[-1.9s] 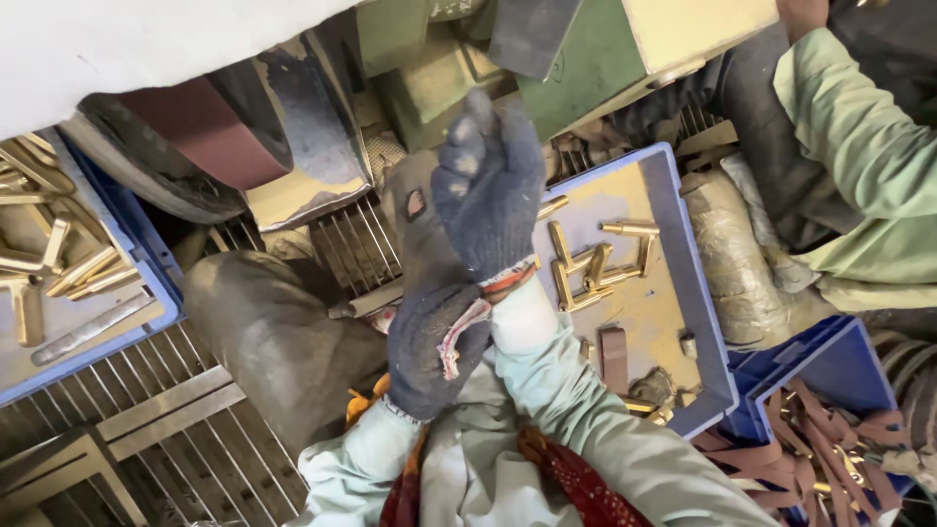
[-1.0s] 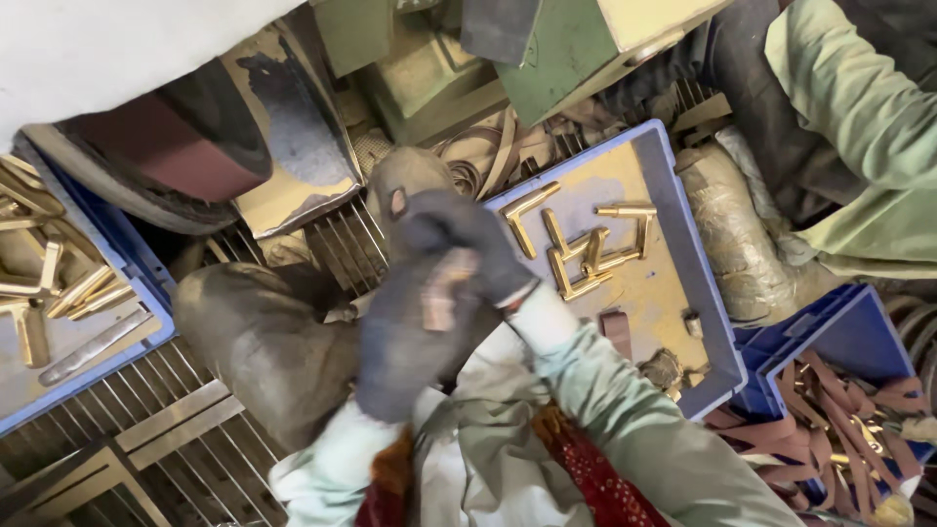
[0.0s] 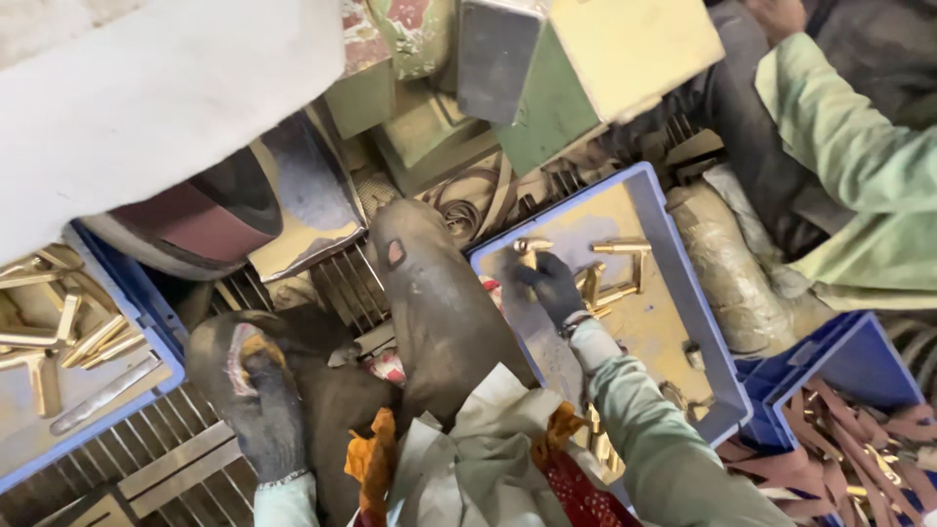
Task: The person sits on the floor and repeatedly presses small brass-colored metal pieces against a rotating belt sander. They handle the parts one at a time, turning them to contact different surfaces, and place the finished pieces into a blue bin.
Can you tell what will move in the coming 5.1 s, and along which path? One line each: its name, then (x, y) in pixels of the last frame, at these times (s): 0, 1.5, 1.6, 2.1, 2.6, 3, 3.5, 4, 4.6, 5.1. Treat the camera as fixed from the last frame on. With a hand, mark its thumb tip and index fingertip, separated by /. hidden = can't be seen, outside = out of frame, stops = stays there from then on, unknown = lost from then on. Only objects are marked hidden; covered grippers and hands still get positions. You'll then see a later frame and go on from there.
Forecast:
L-shaped brass handle: (529, 250) (205, 320) (205, 293) (221, 254) (212, 266) (234, 427) (278, 342) (255, 249) (244, 219) (220, 234)
orange cloth pad: (252, 356) (268, 304) (272, 290) (266, 256) (265, 260) (262, 325) (283, 326) (285, 266) (264, 256) (253, 269)
left hand: (256, 352)/(244, 332) (258, 280)/(283, 266) (254, 262)/(279, 253) (268, 245)/(290, 254) (262, 245)/(289, 247) (287, 341)/(297, 313) (325, 341)/(308, 307) (292, 243)/(301, 229) (280, 240)/(288, 245) (271, 249)/(280, 246)
right hand: (519, 268)/(519, 265) (310, 230)/(320, 245) (298, 212)/(313, 226) (317, 197)/(321, 209) (297, 196)/(310, 220) (352, 357)/(345, 323) (350, 307)/(344, 279) (320, 247)/(317, 251) (296, 235)/(297, 244) (289, 244)/(286, 244)

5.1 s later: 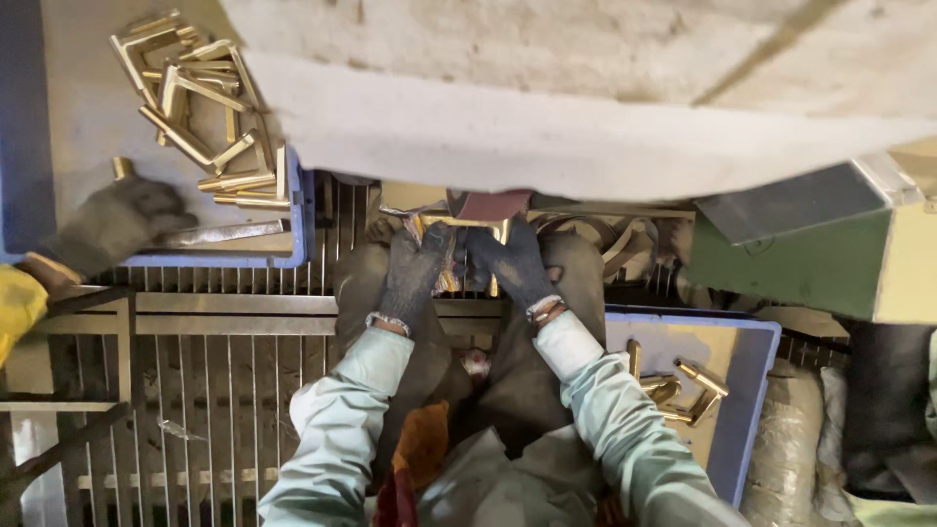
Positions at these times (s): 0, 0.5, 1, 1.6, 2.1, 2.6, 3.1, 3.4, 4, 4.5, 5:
L-shaped brass handle: (480, 222) (513, 254) (510, 229) (505, 222) (496, 223) (503, 219) (500, 219) (477, 228) (471, 226) (469, 225) (487, 272)
orange cloth pad: (419, 230) (459, 251) (453, 219) (443, 218) (432, 224) (425, 218) (421, 216) (412, 235) (407, 233) (407, 234) (445, 303)
left hand: (447, 224)/(448, 222) (484, 284)/(487, 233) (481, 225)/(480, 225) (472, 222)/(473, 225) (461, 218)/(463, 224) (455, 214)/(455, 224) (450, 210)/(448, 225) (443, 234)/(446, 231) (437, 228)/(440, 237) (442, 240)/(438, 214) (481, 321)/(458, 274)
right hand: (471, 233)/(466, 230) (500, 261)/(510, 241) (498, 238)/(494, 245) (497, 229)/(496, 232) (485, 228)/(485, 234) (476, 227)/(475, 235) (470, 220)/(472, 231) (472, 233)/(473, 235) (465, 232)/(467, 234) (466, 236)/(473, 227) (477, 264)/(480, 238)

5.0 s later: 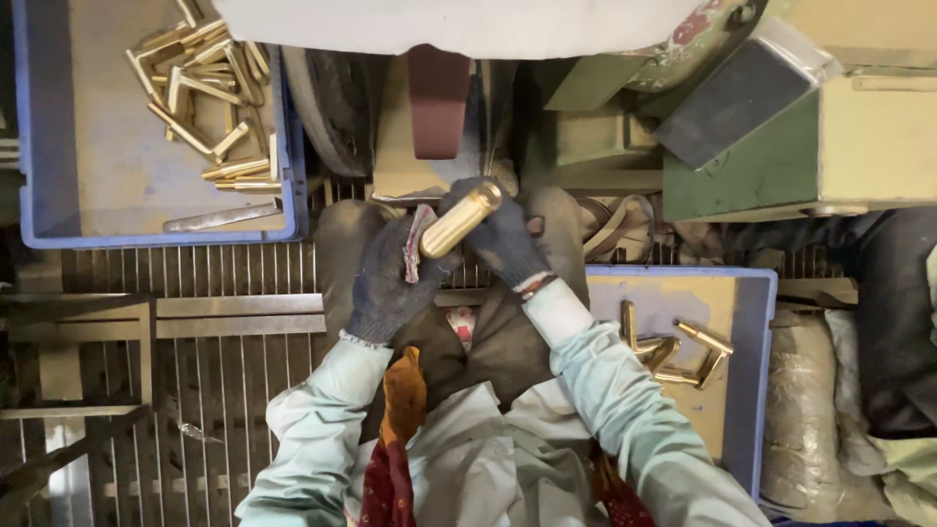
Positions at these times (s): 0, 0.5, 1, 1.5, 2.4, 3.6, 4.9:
L-shaped brass handle: (461, 218) (444, 180) (439, 176) (460, 189) (494, 253) (458, 193) (486, 262)
orange cloth pad: (417, 240) (409, 193) (381, 191) (399, 189) (425, 240) (375, 182) (431, 211)
left hand: (454, 257)/(427, 210) (446, 197)/(414, 167) (405, 182)/(406, 179) (414, 174)/(425, 181) (441, 260)/(435, 220) (403, 172)/(408, 190) (453, 225)/(458, 205)
right hand: (456, 221)/(456, 194) (445, 198)/(441, 179) (435, 179)/(436, 182) (431, 172)/(437, 169) (535, 234)/(492, 232) (487, 165)/(460, 195) (483, 304)/(469, 250)

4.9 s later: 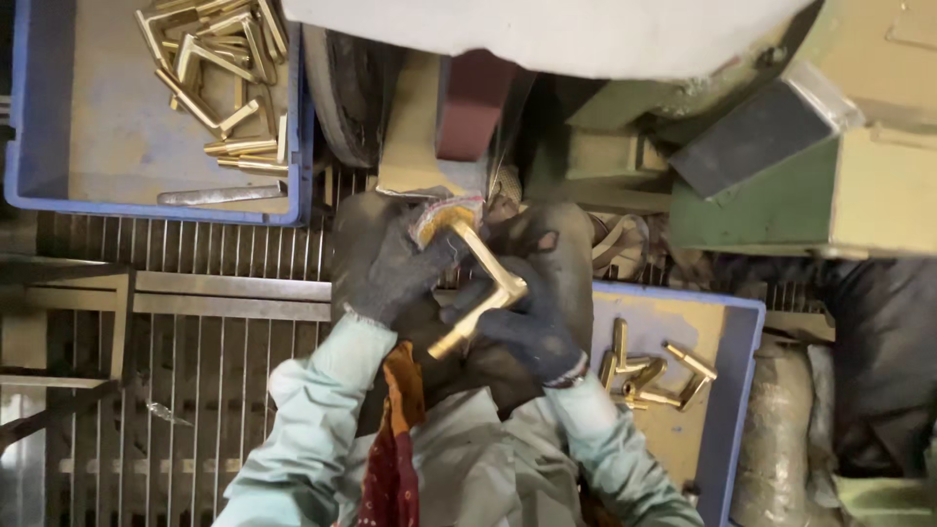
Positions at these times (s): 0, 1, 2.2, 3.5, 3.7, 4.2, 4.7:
L-shaped brass handle: (495, 274) (462, 205) hidden hidden hidden hidden hidden
L-shaped brass handle: (644, 378) (644, 378) (645, 392) (494, 292) (482, 270) (467, 182) (453, 185)
orange cloth pad: (444, 218) (437, 182) hidden (437, 253) (440, 239) (439, 198) (431, 187)
left hand: (465, 234)/(471, 214) (454, 182)/(462, 184) (243, 227)/(241, 240) (462, 287)/(449, 240) (455, 251)/(463, 238) (454, 174)/(464, 184) (448, 186)/(444, 197)
right hand: (490, 316)/(479, 261) (453, 208)/(426, 195) (592, 433)/(607, 400) (567, 311)/(535, 288) (512, 278)/(513, 247) (528, 171)/(518, 181) (512, 166)/(502, 175)

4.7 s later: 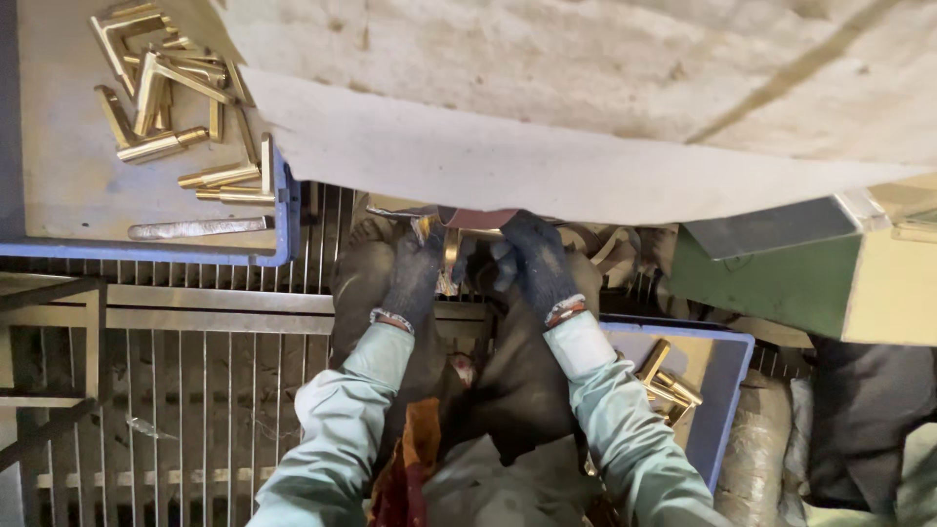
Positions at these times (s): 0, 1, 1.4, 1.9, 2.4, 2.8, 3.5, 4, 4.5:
L-shaped brass handle: (451, 243) (467, 365) (503, 354) (512, 270) (495, 221) (476, 222) (509, 264) (509, 238) (502, 223)
orange cloth pad: (425, 228) (427, 296) (423, 310) (452, 253) (426, 216) (412, 225) (457, 244) (448, 220) (440, 215)
left hand: (443, 230)/(438, 234) (447, 314)/(447, 276) (441, 335)/(435, 321) (475, 260)/(478, 251) (451, 213)/(454, 221) (441, 219)/(442, 228) (481, 271)/(479, 229) (481, 227)/(479, 227) (467, 212)/(467, 219)
right hand: (510, 224)/(499, 229) (519, 352)/(514, 320) (500, 351)/(510, 317) (498, 271)/(497, 247) (479, 227)/(471, 232) (468, 230)/(464, 229) (491, 254)/(507, 234) (496, 236)/(492, 232) (483, 229)/(482, 240)

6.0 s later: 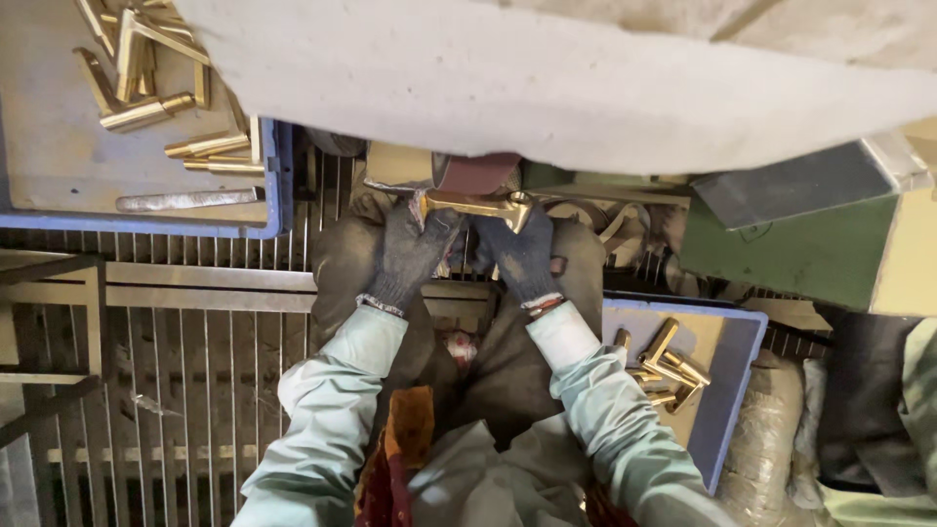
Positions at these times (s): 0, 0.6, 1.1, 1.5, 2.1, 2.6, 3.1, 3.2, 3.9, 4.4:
L-shaped brass handle: (486, 206) (477, 211) (471, 203) (469, 205) (477, 250) (462, 213) (460, 206) (459, 207) (501, 295) (525, 265)
orange cloth pad: (420, 209) (411, 215) (402, 209) (403, 209) (431, 275) (427, 238) (394, 218) (395, 216) (430, 274) (451, 248)
left hand: (453, 208)/(455, 211) (443, 212)/(444, 220) (437, 208)/(437, 212) (437, 206)/(437, 212) (471, 294)/(447, 250) (469, 242)/(438, 208) (427, 209)/(424, 197) (424, 204)/(424, 205) (450, 295)/(451, 258) (477, 258)/(482, 232)
right hand: (480, 208)/(485, 207) (472, 212)/(474, 206) (465, 210)/(469, 208) (464, 209)/(465, 205) (473, 247)/(474, 222) (455, 225)/(461, 201) (455, 212)/(456, 205) (456, 214)/(458, 206) (503, 326)/(519, 278) (573, 259)/(531, 274)

